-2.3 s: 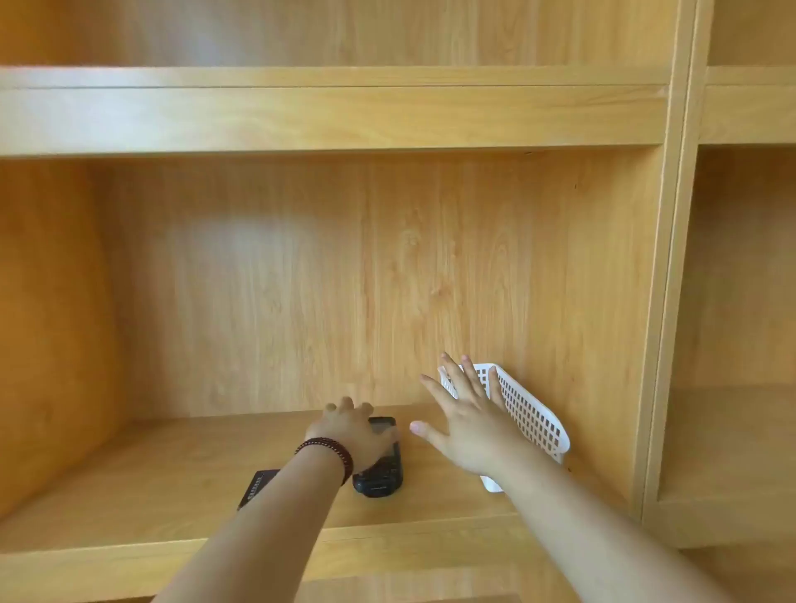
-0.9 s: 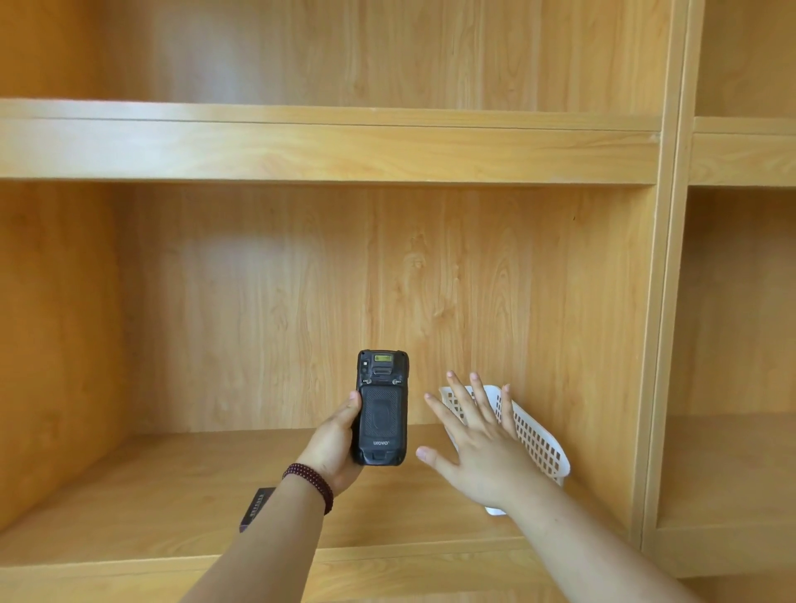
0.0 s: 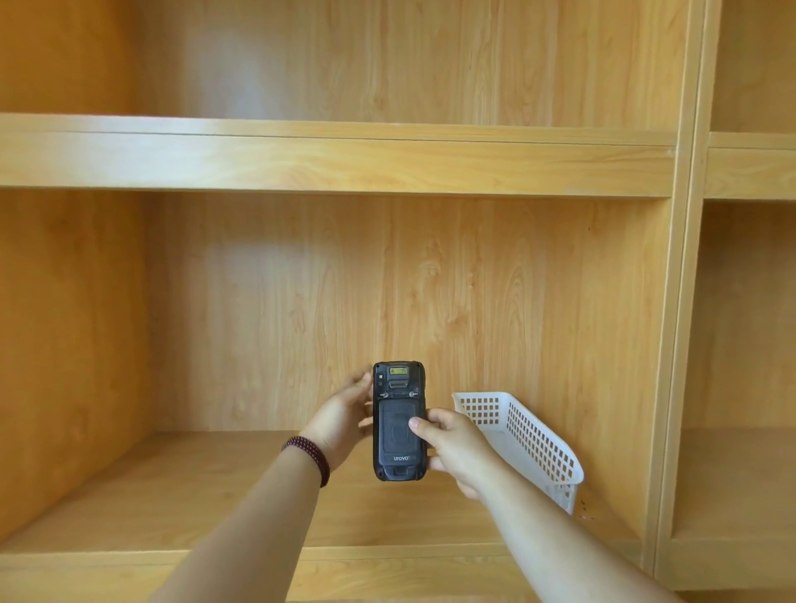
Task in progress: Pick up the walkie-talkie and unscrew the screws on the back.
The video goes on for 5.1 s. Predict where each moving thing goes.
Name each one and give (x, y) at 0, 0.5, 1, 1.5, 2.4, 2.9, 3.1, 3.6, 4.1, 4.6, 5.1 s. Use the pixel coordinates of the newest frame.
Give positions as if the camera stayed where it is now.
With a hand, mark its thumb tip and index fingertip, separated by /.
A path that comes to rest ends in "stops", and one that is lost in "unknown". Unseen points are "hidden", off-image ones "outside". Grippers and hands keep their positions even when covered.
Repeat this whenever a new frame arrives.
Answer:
left hand: (375, 377)/(386, 372) (383, 376)/(392, 366) (382, 401)/(389, 368) (382, 403)/(386, 405) (378, 397)/(379, 401) (380, 396)/(385, 399) (376, 391)/(380, 394) (380, 390)/(388, 388) (378, 385)/(384, 391) (377, 382)/(376, 364) (371, 372)/(375, 361)
right hand: (412, 421)/(404, 423) (411, 423)/(405, 424) (409, 420)/(404, 412) (409, 424)/(404, 415) (404, 422)/(396, 415) (406, 424)/(398, 416) (404, 423)/(394, 416) (409, 418)/(398, 412) (404, 419)/(394, 411) (405, 415)/(393, 408) (405, 392)/(411, 368)

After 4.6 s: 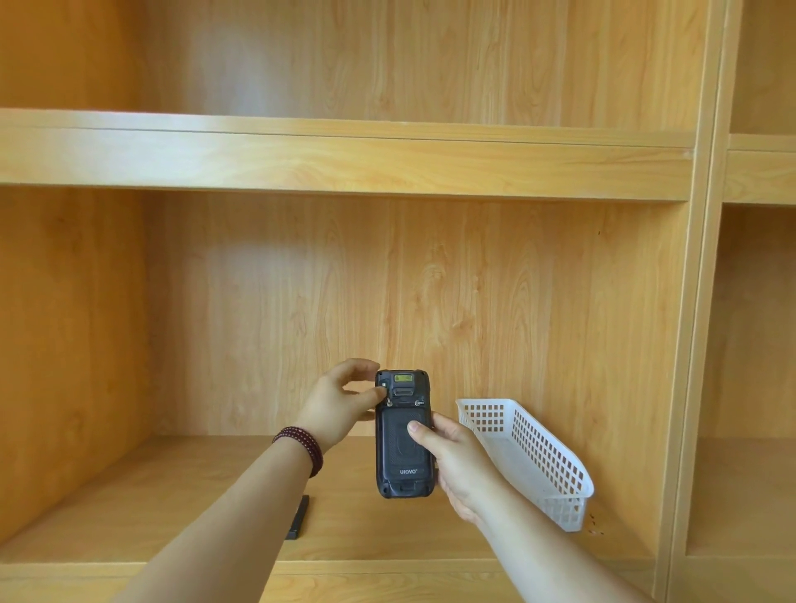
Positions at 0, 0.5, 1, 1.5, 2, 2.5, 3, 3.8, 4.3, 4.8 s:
black back cover: (405, 443) (396, 442) (395, 451) (397, 454) (394, 450) (394, 453) (392, 447) (391, 445) (392, 453) (397, 443)
right hand: (409, 424)/(397, 416) (410, 399)/(416, 374) (417, 410)/(420, 411) (422, 412)/(431, 411) (423, 409)/(422, 410) (419, 407)/(425, 412) (423, 402)/(429, 407) (422, 405)/(418, 381) (425, 394)/(424, 397) (423, 402)/(426, 399)

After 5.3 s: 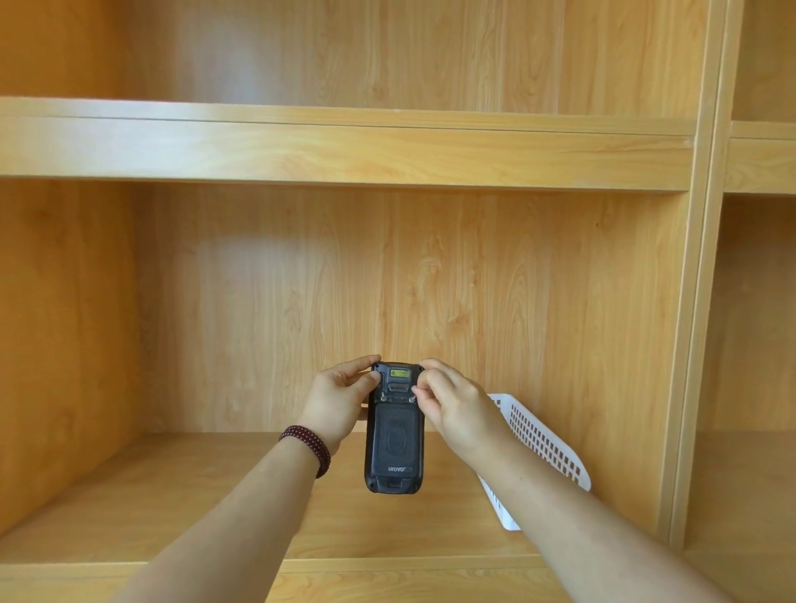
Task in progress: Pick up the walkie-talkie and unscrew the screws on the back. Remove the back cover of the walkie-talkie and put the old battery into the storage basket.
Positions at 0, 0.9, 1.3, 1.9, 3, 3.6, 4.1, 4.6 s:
black walkie-talkie: (396, 428) (398, 420) (397, 422) (392, 418) (399, 421) (392, 420) (393, 417) (380, 418)
black back cover: (396, 439) (401, 439) (393, 441) (388, 432) (397, 430) (383, 425) (380, 421) (415, 420)
left hand: (376, 374)/(381, 359) (374, 371)/(376, 354) (378, 373)/(380, 354) (371, 368)/(375, 350) (379, 374)/(383, 356) (374, 375)/(377, 356) (374, 374)/(376, 355) (362, 374)/(365, 355)
right hand: (415, 386)/(424, 392) (415, 392)/(417, 390) (415, 393)/(415, 392) (409, 388)/(406, 391) (406, 403)/(415, 382) (358, 433)/(389, 396) (371, 437)/(393, 389) (411, 421)/(420, 406)

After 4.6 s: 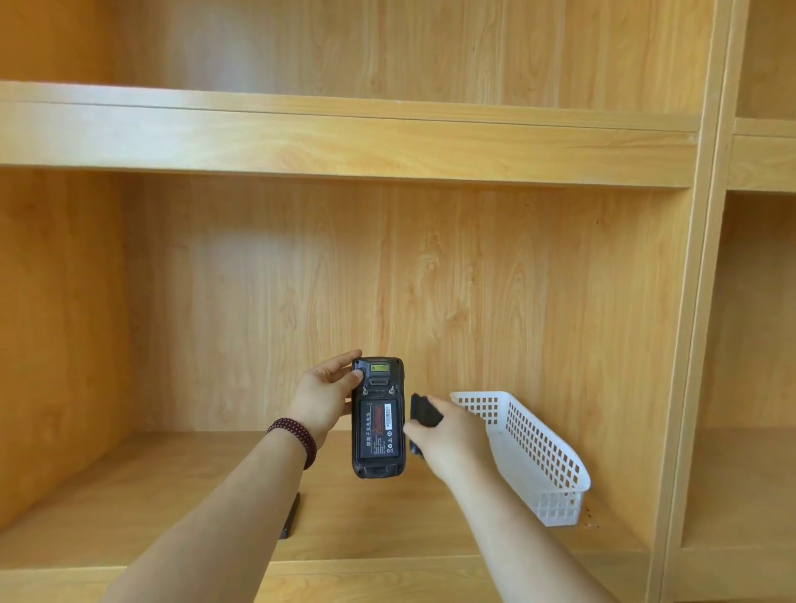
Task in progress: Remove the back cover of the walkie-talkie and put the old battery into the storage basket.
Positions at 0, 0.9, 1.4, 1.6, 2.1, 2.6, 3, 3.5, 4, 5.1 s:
black walkie-talkie: (378, 416) (382, 420) (385, 417) (387, 421) (387, 423) (381, 420) (383, 417) (384, 420) (386, 418) (382, 434)
black back cover: (423, 421) (433, 504) stops
old black battery: (379, 428) (382, 432) (385, 429) (386, 432) (383, 430) (378, 428) (381, 424) (389, 424) (404, 413) (491, 446)
left hand: (360, 372)/(363, 352) (364, 377)/(366, 356) (366, 372)/(371, 353) (368, 374)/(374, 355) (367, 377)/(373, 357) (360, 375)/(366, 357) (360, 372)/(366, 354) (364, 375)/(370, 356) (366, 374)/(370, 352) (363, 389)/(368, 370)
right hand: (410, 420)/(419, 404) (428, 435)/(431, 428) (387, 454)/(371, 420) (384, 476)/(373, 436) (400, 481)/(375, 441) (389, 480)/(369, 437) (356, 476)/(365, 439) (364, 455)/(372, 400) (386, 432)/(397, 372) (499, 451)/(491, 426)

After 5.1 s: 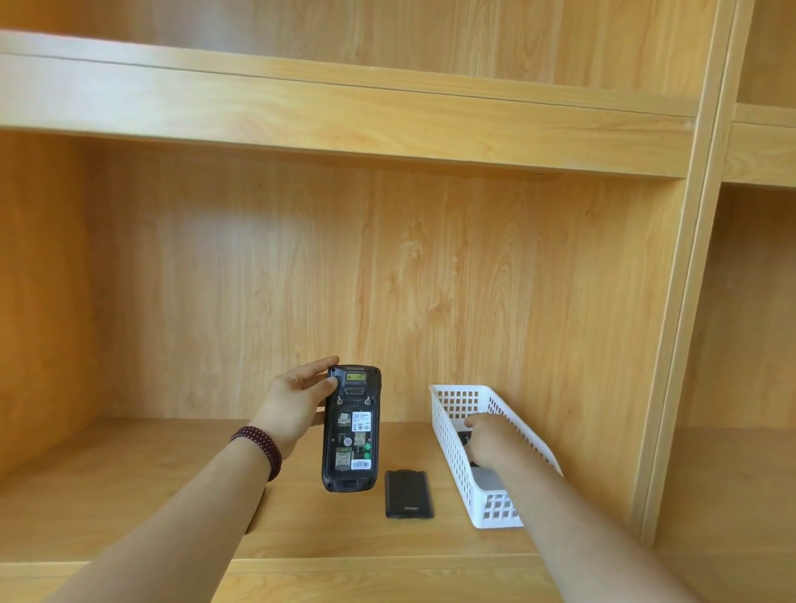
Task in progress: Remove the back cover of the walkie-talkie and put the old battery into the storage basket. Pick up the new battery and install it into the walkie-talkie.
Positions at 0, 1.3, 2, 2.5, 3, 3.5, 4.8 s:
black walkie-talkie: (352, 428) (349, 417) (344, 422) (334, 427) (344, 429) (366, 417) (383, 420)
new black battery: (255, 512) (255, 512) (255, 512) (252, 508) (249, 503) (307, 438) (373, 433)
left hand: (334, 381)/(340, 361) (329, 369)/(336, 348) (283, 409)/(272, 412) unknown
right hand: (475, 447)/(469, 421) (365, 386)/(359, 384) (360, 394)/(351, 394) (350, 398)/(343, 398) (360, 400)/(352, 400) (383, 391)/(376, 390) (398, 391)/(394, 393)

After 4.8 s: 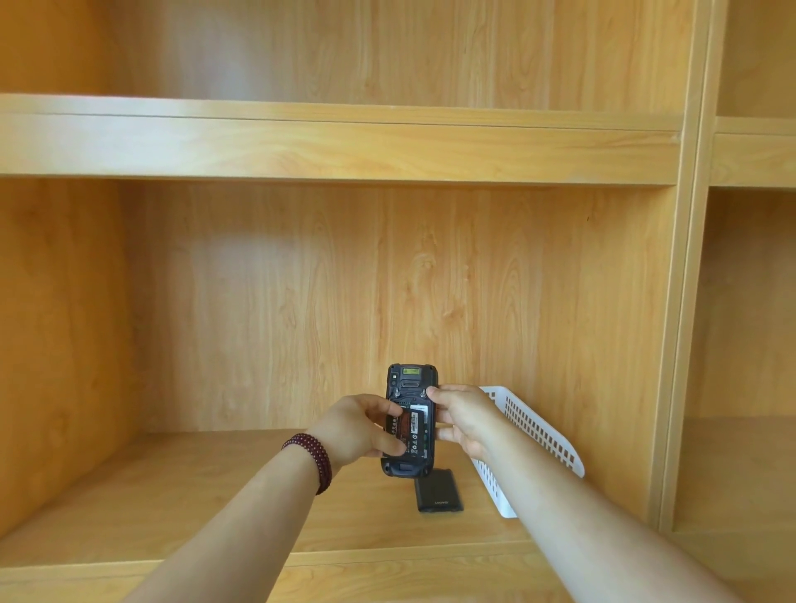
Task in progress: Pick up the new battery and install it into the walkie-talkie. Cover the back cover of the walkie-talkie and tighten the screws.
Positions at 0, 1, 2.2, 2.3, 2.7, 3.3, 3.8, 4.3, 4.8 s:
black walkie-talkie: (410, 420) (406, 416) (400, 406) (399, 405) (396, 409) (396, 414) (392, 423) (378, 427) (376, 434)
black back cover: (438, 490) (438, 490) (438, 490) (438, 490) (438, 490) (438, 490) (438, 490) (436, 491) (428, 472)
new black battery: (405, 430) (400, 421) (401, 417) (401, 416) (398, 420) (398, 426) (392, 433) (377, 437) (374, 444)
left hand: (402, 452)/(405, 417) (413, 440)/(412, 398) (391, 401)/(387, 390) (390, 401)/(386, 393) (389, 397)/(384, 387) (388, 400)/(383, 393) (375, 378)/(382, 374) (362, 383)/(367, 375) (359, 389)/(365, 383)
right hand: (423, 392)/(418, 395) (418, 388)/(412, 390) (406, 401)/(400, 374) (405, 402)/(399, 375) (402, 404)/(396, 377) (403, 407)/(397, 380) (397, 412)/(393, 390) (420, 495)/(437, 476) (421, 469)/(435, 435)

